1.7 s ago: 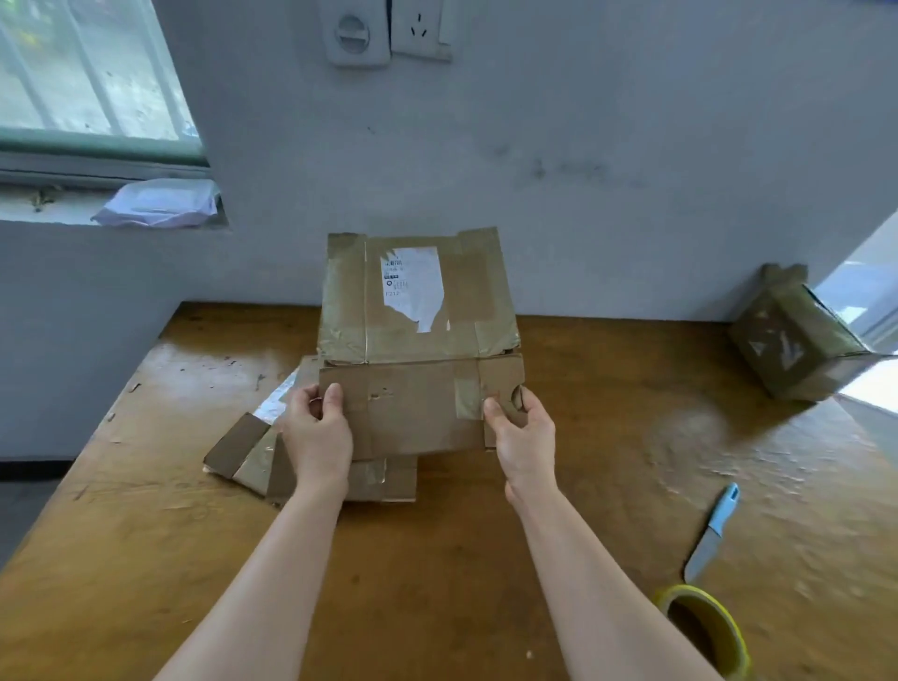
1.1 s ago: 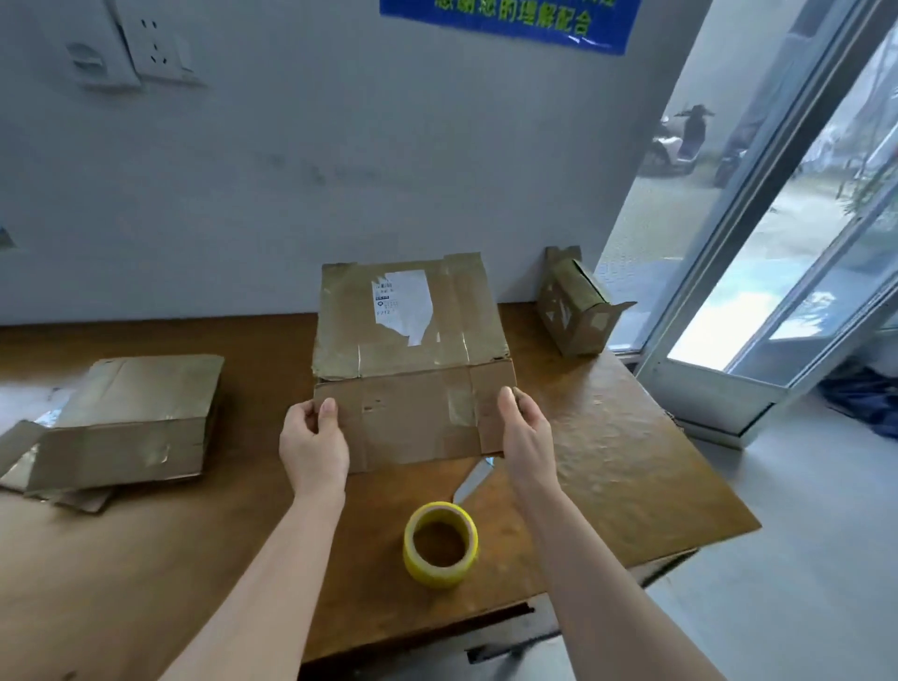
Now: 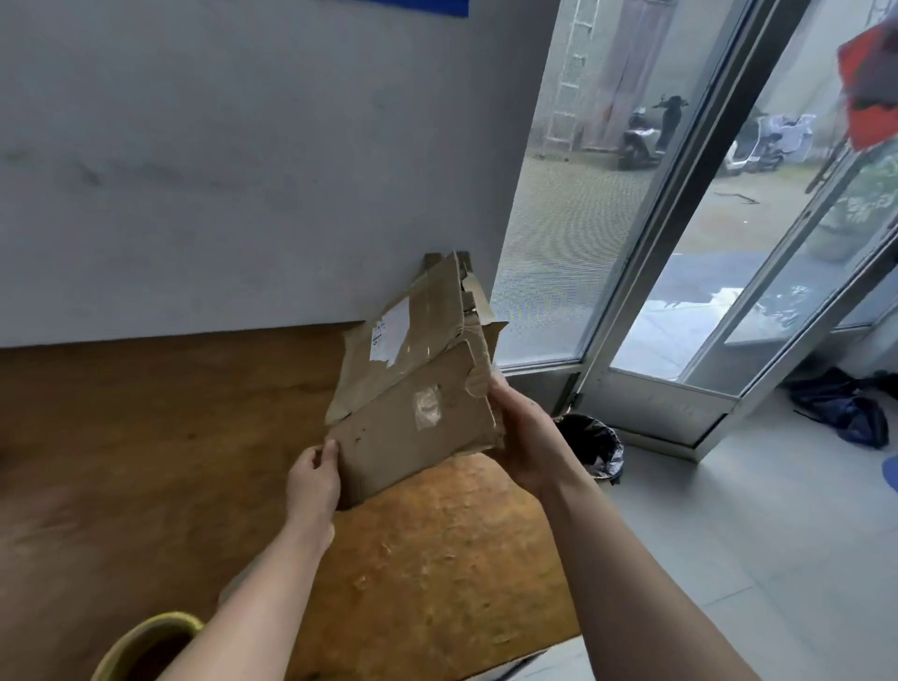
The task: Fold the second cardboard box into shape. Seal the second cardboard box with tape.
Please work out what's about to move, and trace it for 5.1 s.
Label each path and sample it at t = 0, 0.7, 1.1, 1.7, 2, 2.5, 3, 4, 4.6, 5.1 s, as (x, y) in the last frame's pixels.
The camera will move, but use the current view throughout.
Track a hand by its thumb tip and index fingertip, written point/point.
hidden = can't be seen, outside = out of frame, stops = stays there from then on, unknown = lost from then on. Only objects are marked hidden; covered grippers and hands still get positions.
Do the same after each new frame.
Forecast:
cardboard box with torn white label: (414, 382) (477, 451) (460, 474) (435, 472) (431, 470) (437, 476) (438, 475) (431, 473) (426, 484) (398, 505)
yellow tape roll: (152, 657) (152, 657) (152, 657) (152, 657) (152, 657) (152, 657) (152, 657) (152, 657) (152, 657) (158, 677)
left hand: (325, 436)/(338, 445) (421, 438)/(393, 449) (405, 442)/(402, 449) (352, 454)/(341, 434) (331, 423)/(330, 437) (357, 488)/(388, 473) (359, 482)/(371, 464) (397, 494)/(330, 414) (329, 489)/(309, 457) (222, 680)/(198, 674)
right hand: (478, 382)/(456, 384) (509, 433)/(527, 449) (476, 426)/(490, 418) (483, 428)/(512, 340) (481, 408)/(484, 369) (481, 421)/(466, 394) (478, 440)/(468, 436) (456, 447)/(449, 343) (400, 478)/(381, 437) (364, 499)/(348, 457)

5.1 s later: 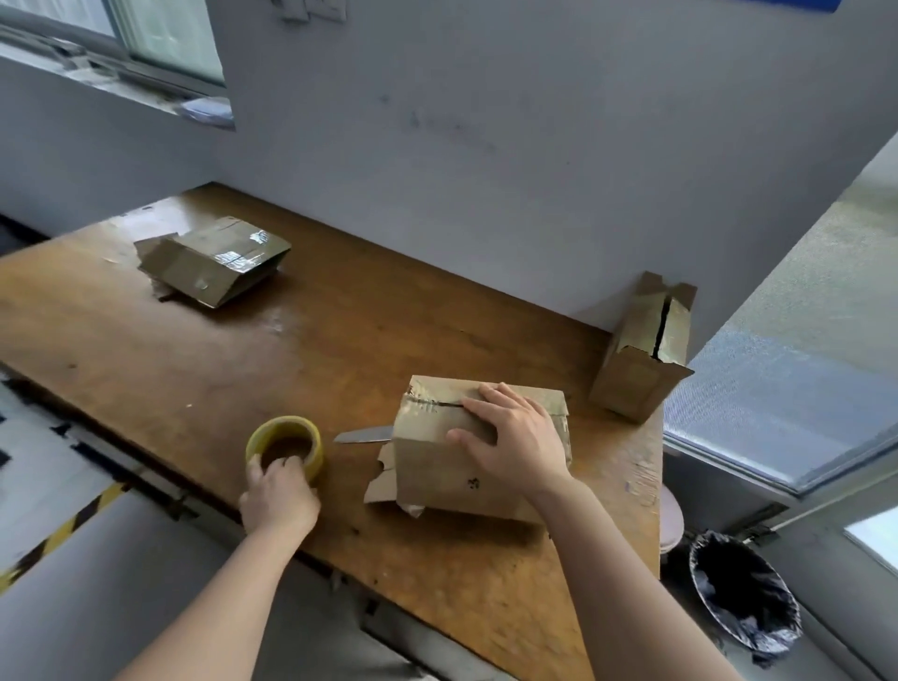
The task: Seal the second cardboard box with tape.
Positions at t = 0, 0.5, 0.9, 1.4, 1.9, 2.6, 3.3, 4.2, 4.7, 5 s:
cardboard box with torn white label: (474, 452) (467, 461) (464, 476) (461, 472) (466, 474) (464, 476) (474, 479) (467, 477) (447, 491) (447, 491)
yellow tape roll: (285, 451) (360, 374) (460, 403) (471, 396) (473, 397) (469, 401) (487, 396) (498, 390) (473, 452) (456, 446)
left hand: (310, 480)/(302, 467) (339, 365)/(349, 363) (426, 381)/(434, 373) (436, 390)/(440, 370) (454, 377)/(453, 382) (467, 370)/(462, 362) (476, 373)/(469, 390) (420, 435)/(426, 425) (419, 453)/(420, 440) (399, 424)/(404, 443)
right hand: (450, 426)/(460, 391) (442, 445)/(453, 404) (441, 457)/(501, 377) (462, 441)/(466, 425) (461, 445)/(463, 426) (463, 439)/(471, 436) (475, 429)/(486, 441) (514, 353)/(501, 359) (433, 409)/(423, 419) (428, 409)/(414, 416)

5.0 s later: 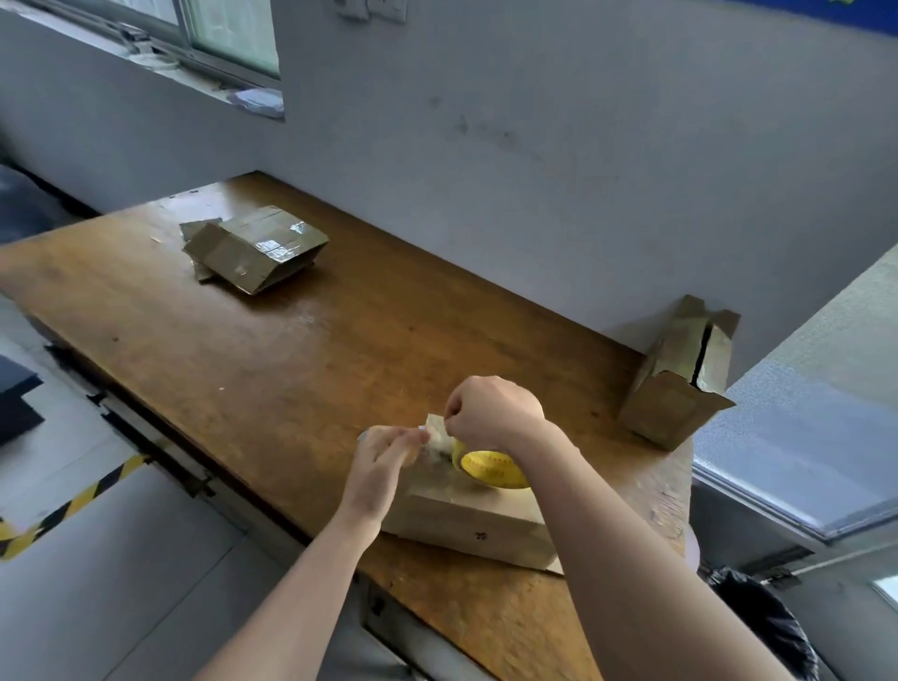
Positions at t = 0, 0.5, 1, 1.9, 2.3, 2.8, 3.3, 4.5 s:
cardboard box with torn white label: (470, 503) (470, 503) (470, 503) (489, 506) (496, 506) (513, 506) (525, 507) (554, 515)
yellow tape roll: (492, 459) (477, 445) (478, 457) (477, 456) (477, 454) (546, 466) (547, 471) (654, 518)
left hand: (432, 429)/(435, 449) (412, 432)/(404, 456) (415, 440)/(415, 463) (425, 429)/(437, 440) (447, 443)/(459, 420) (440, 433)/(455, 418) (477, 424)/(477, 414) (486, 431)/(485, 425)
right hand: (461, 417)/(446, 423) (439, 399)/(470, 422) (444, 403)/(458, 397) (443, 403)/(459, 410) (455, 398)/(483, 440) (503, 422)/(538, 450) (505, 431)/(531, 456) (606, 457)/(644, 490)

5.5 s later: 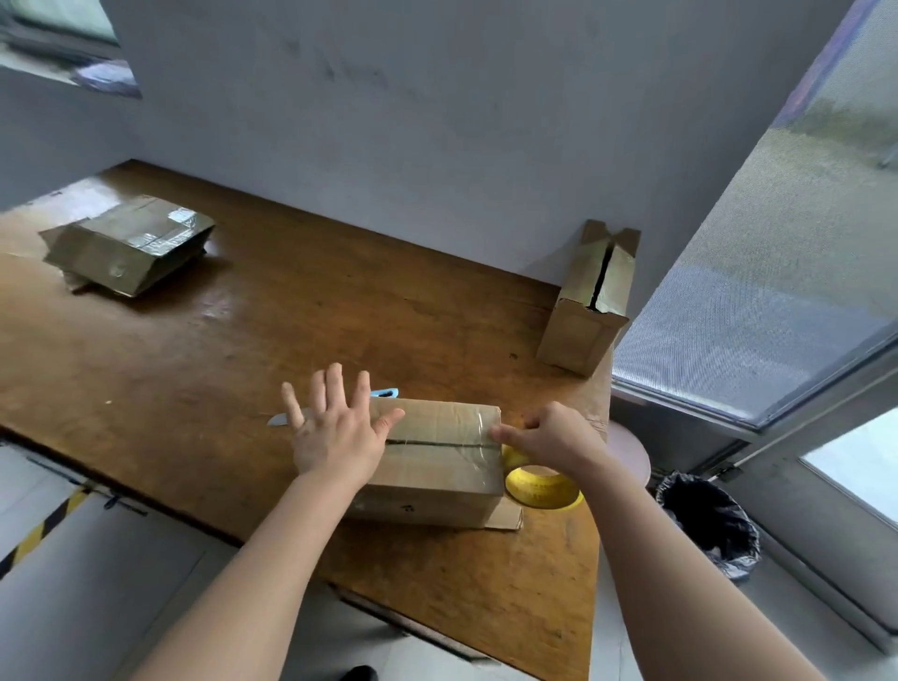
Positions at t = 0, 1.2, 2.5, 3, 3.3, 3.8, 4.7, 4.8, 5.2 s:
cardboard box with torn white label: (424, 463) (354, 455) (187, 383) (183, 380) (182, 378) stops
yellow tape roll: (543, 476) (440, 505) (270, 460) (256, 449) (252, 449) (257, 449) stops
knife with blue handle: (376, 395) (376, 395) (376, 395) (376, 395) (376, 395) (357, 398) (289, 395) (292, 400) (301, 394)
left hand: (397, 403)/(358, 363) (348, 418)/(317, 368) (197, 374)/(182, 344) (218, 410)/(186, 353) (218, 414)/(187, 354) (243, 423)/(215, 430) (237, 422)/(216, 423) stops
right hand: (485, 425)/(521, 452) (406, 435)/(434, 469) (230, 416)/(251, 427) (226, 425)/(239, 423) (227, 429)/(243, 422) (328, 406)/(321, 379) (262, 391)/(279, 395) (267, 397)/(284, 402) (290, 400)/(299, 407)

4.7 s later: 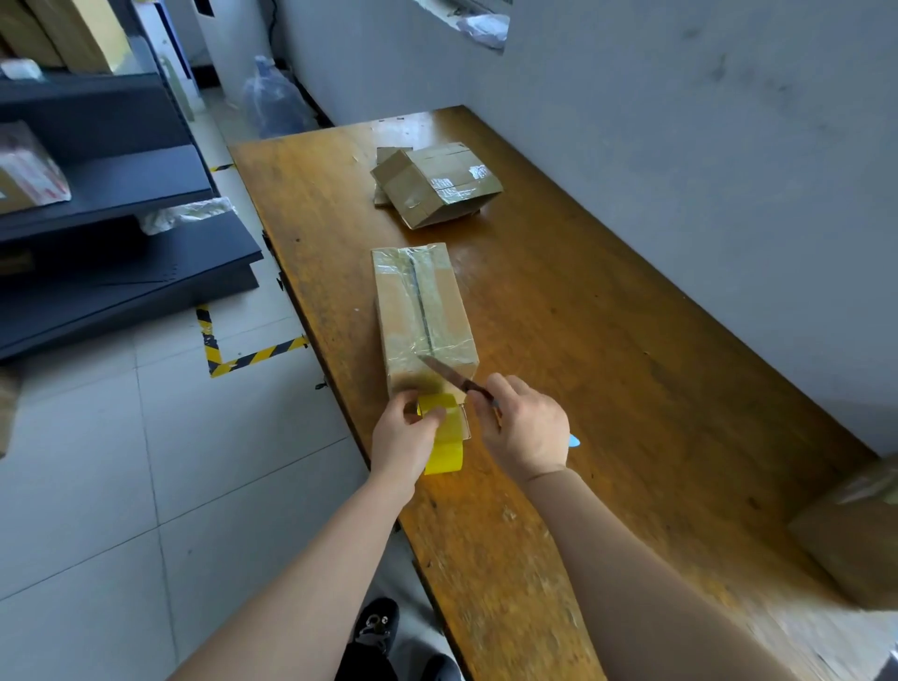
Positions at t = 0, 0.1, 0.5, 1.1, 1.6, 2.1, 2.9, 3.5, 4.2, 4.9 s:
yellow tape roll: (441, 434) (439, 434) (441, 436) (437, 439) (434, 439) (435, 439) (432, 445) (416, 429) (391, 401) (392, 333)
knife with blue handle: (491, 397) (491, 404) (502, 409) (501, 409) (496, 434) stops
left hand: (440, 397)/(423, 386) (438, 395)/(423, 388) (440, 396)/(423, 393) (441, 399)/(426, 393) (442, 401)/(425, 396) (440, 401)/(427, 393) (437, 416)/(422, 404) (425, 398)/(410, 381) (403, 377)/(396, 355) (348, 293)/(351, 311)
right hand: (479, 390)/(490, 403) (478, 397)/(490, 412) (493, 409)/(498, 422) (503, 409)/(499, 408) (489, 407)/(512, 384) (424, 381)/(437, 326) (423, 379)/(434, 327) (424, 380)/(411, 372) (392, 338)/(393, 348) (350, 351)/(391, 355)

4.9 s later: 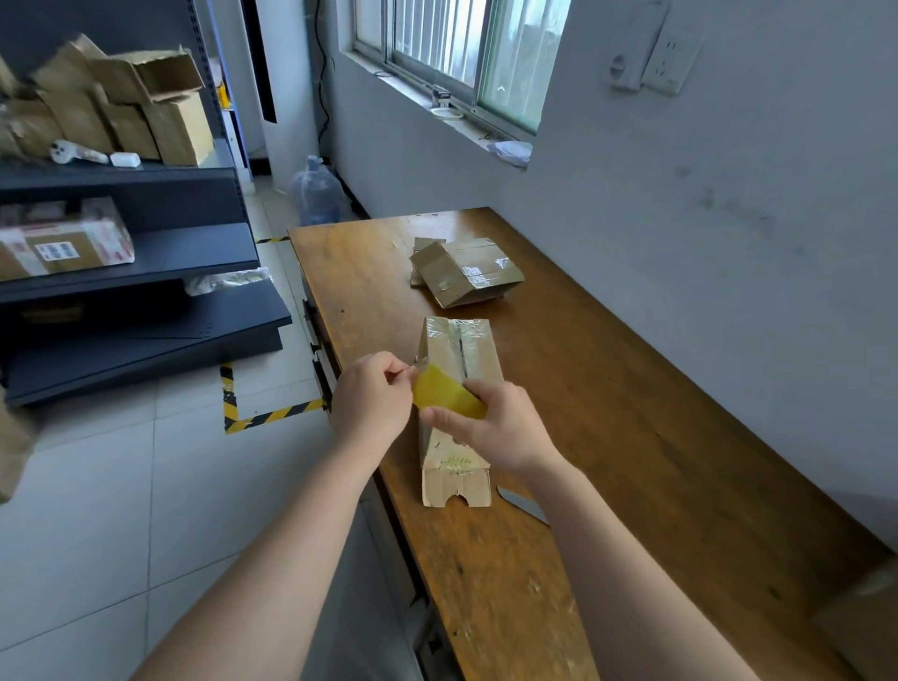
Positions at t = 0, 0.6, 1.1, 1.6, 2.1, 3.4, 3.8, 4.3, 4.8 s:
yellow tape roll: (449, 397) (485, 382) (478, 390) (474, 397) (469, 398) (512, 392) (553, 419) (544, 436) (515, 465)
left hand: (409, 361)/(409, 376) (397, 378)/(402, 383) (405, 409)/(408, 417) (414, 425)/(419, 431) (408, 434)/(403, 421) (426, 393)/(423, 383) (429, 392)/(423, 382) (429, 391)/(422, 382) (445, 386)/(436, 369)
right hand: (416, 410)/(444, 417) (454, 357)/(480, 366) (436, 372)/(453, 361) (432, 378)/(452, 371) (428, 380)/(449, 375) (472, 356)/(501, 376) (507, 382)/(536, 392) (509, 398)/(534, 421) (498, 411)/(517, 446)

